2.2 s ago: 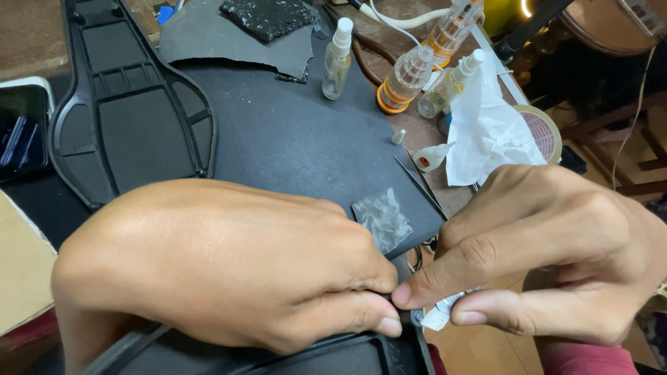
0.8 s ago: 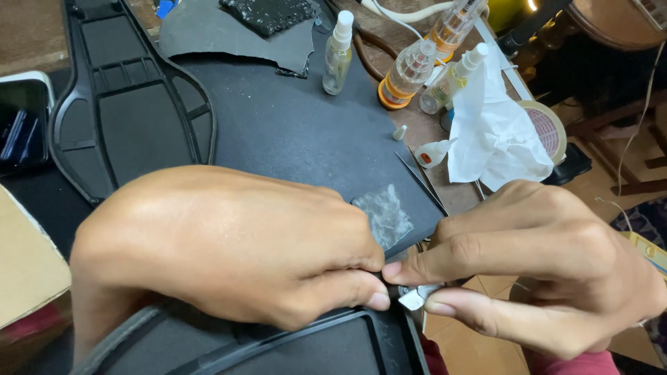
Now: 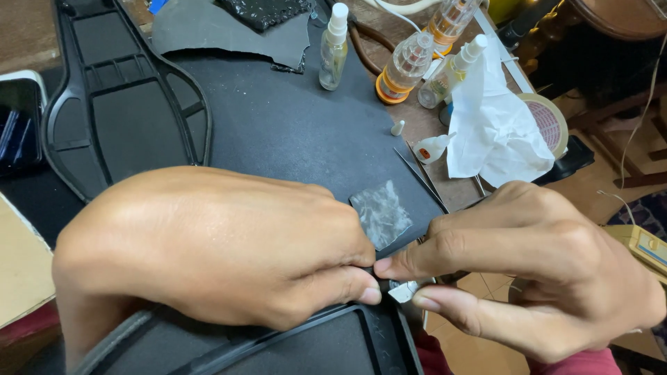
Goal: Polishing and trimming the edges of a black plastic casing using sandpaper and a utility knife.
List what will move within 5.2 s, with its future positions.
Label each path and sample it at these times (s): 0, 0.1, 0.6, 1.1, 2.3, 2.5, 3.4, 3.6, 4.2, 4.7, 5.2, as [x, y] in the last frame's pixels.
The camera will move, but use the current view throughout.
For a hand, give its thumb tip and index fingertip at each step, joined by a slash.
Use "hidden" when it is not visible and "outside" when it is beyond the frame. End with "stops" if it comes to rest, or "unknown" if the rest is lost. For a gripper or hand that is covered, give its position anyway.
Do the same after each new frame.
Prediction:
black plastic casing: [261, 347] [261, 346] [243, 345] [254, 347] [233, 343] [231, 341] [257, 345] [266, 347] [294, 353] [336, 343] [319, 344]
utility knife: [415, 286] [413, 285] [440, 300] [422, 288] [467, 243] [466, 248] [427, 275] [426, 277] [423, 278] [426, 260] [419, 259]
left hand: [375, 290]/[290, 296] [374, 286]/[289, 296] [379, 308]/[328, 319] [383, 302]/[307, 304] [383, 304]/[295, 279] [381, 300]/[291, 276] [377, 273]/[297, 283] [375, 272]/[283, 281] [363, 268]/[268, 277] [347, 243]/[286, 277] [362, 246]/[299, 269]
right hand: [426, 292]/[383, 265] [425, 292]/[385, 267] [443, 314]/[386, 279] [428, 295]/[387, 275] [413, 280]/[409, 271] [439, 300]/[400, 265] [417, 291]/[387, 247] [416, 289]/[390, 247] [413, 295]/[386, 246] [396, 266]/[382, 223] [396, 270]/[378, 227]

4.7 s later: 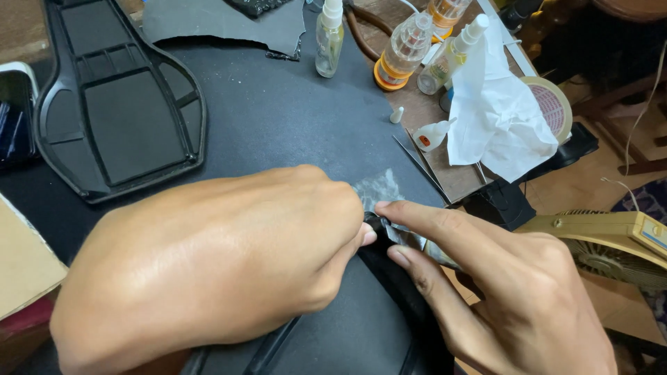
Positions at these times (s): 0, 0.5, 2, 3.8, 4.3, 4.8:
black plastic casing: [339, 333] [321, 334] [223, 336] [201, 337] stops
utility knife: [429, 248] [422, 247] [412, 291] [406, 297] [409, 288] [409, 280]
left hand: [348, 232]/[287, 267] [364, 235]/[300, 259] [363, 290]/[294, 287] [362, 308]/[277, 284] [365, 296]/[279, 274] [366, 280]/[274, 264]
right hand: [399, 255]/[384, 211] [399, 259]/[380, 215] [416, 294]/[372, 262] [424, 298]/[358, 262] [429, 292]/[367, 259] [418, 288]/[363, 246]

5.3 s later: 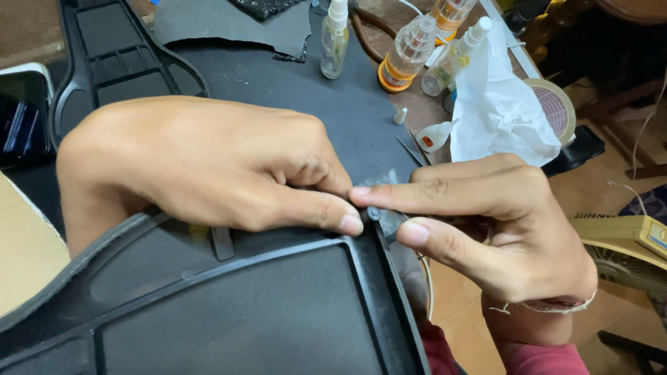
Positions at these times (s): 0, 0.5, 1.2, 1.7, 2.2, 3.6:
black plastic casing: [224, 307] [277, 271] [314, 279] [266, 297] [254, 315] [276, 347]
utility knife: [459, 224] [451, 186] [429, 154] [423, 196] [442, 226] hidden
left hand: [366, 226]/[275, 214] [297, 112]/[302, 119] [353, 148]/[329, 151] [355, 186]/[373, 215] [355, 219]/[398, 236] [358, 281]/[371, 304]
right hand: [399, 236]/[363, 192] [441, 216]/[391, 143] [377, 154]/[354, 151] [435, 183]/[386, 177] [415, 243]/[394, 212] unknown

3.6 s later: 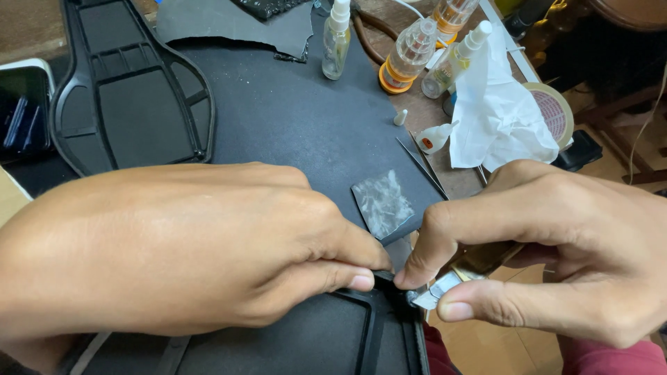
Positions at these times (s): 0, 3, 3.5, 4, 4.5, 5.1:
black plastic casing: [276, 349] [303, 359] [304, 362] [303, 364] [295, 362] [305, 361]
utility knife: hidden hidden hidden [462, 275] [449, 288] [432, 305]
left hand: [359, 285]/[371, 308] [362, 289]/[357, 307] [362, 292]/[366, 303] stops

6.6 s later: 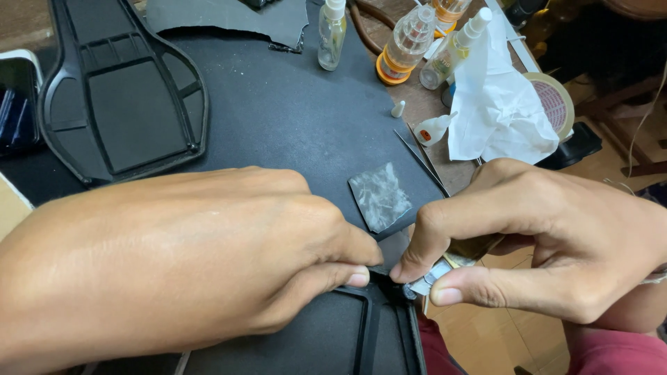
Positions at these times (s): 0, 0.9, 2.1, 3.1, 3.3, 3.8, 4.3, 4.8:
black plastic casing: [294, 350] [295, 348] [261, 326] [265, 332] stops
utility knife: [453, 262] [469, 242] [458, 231] [408, 261] [408, 268] [406, 264] [400, 261] [395, 259]
left hand: [352, 279]/[341, 301] [350, 266]/[327, 291] [343, 228]/[303, 261] [346, 239]/[308, 272] [346, 242]/[315, 272] [345, 242]/[318, 271] [343, 241]/[317, 271] [344, 237]/[294, 273]
right hand: [438, 292]/[408, 284] [454, 270]/[418, 261] [441, 250]/[390, 218] [426, 267]/[379, 215] [424, 273]/[374, 214] [426, 270]/[375, 215] [423, 272]/[364, 214] [413, 267]/[366, 216]

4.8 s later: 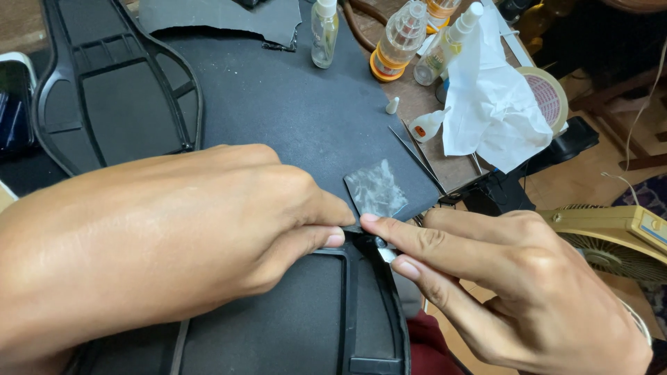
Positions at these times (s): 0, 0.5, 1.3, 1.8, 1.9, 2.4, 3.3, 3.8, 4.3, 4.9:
black plastic casing: [263, 329] [269, 334] [276, 334] [280, 336] [280, 334] [278, 335] [283, 337] [285, 339] [290, 337] [275, 318]
utility knife: [391, 254] [383, 250] [389, 251] [394, 251] [403, 253] [403, 252] [405, 257] [410, 257] [497, 244] [492, 214]
left hand: [340, 233]/[291, 269] [341, 239]/[294, 274] [346, 242]/[299, 274] [351, 246]/[323, 272] [352, 244]/[322, 270] [352, 247]/[326, 273] [352, 244]/[298, 276] [354, 247]/[295, 276] [366, 251]/[336, 275] [361, 223]/[378, 245]
right hand: [409, 261]/[362, 212] [399, 264]/[368, 216] [407, 260]/[365, 220] [413, 262]/[368, 221] [418, 262]/[368, 223] [416, 259]/[361, 229] [415, 262]/[360, 242] [419, 269]/[359, 240] [434, 248]/[379, 230] [410, 262]/[408, 214]

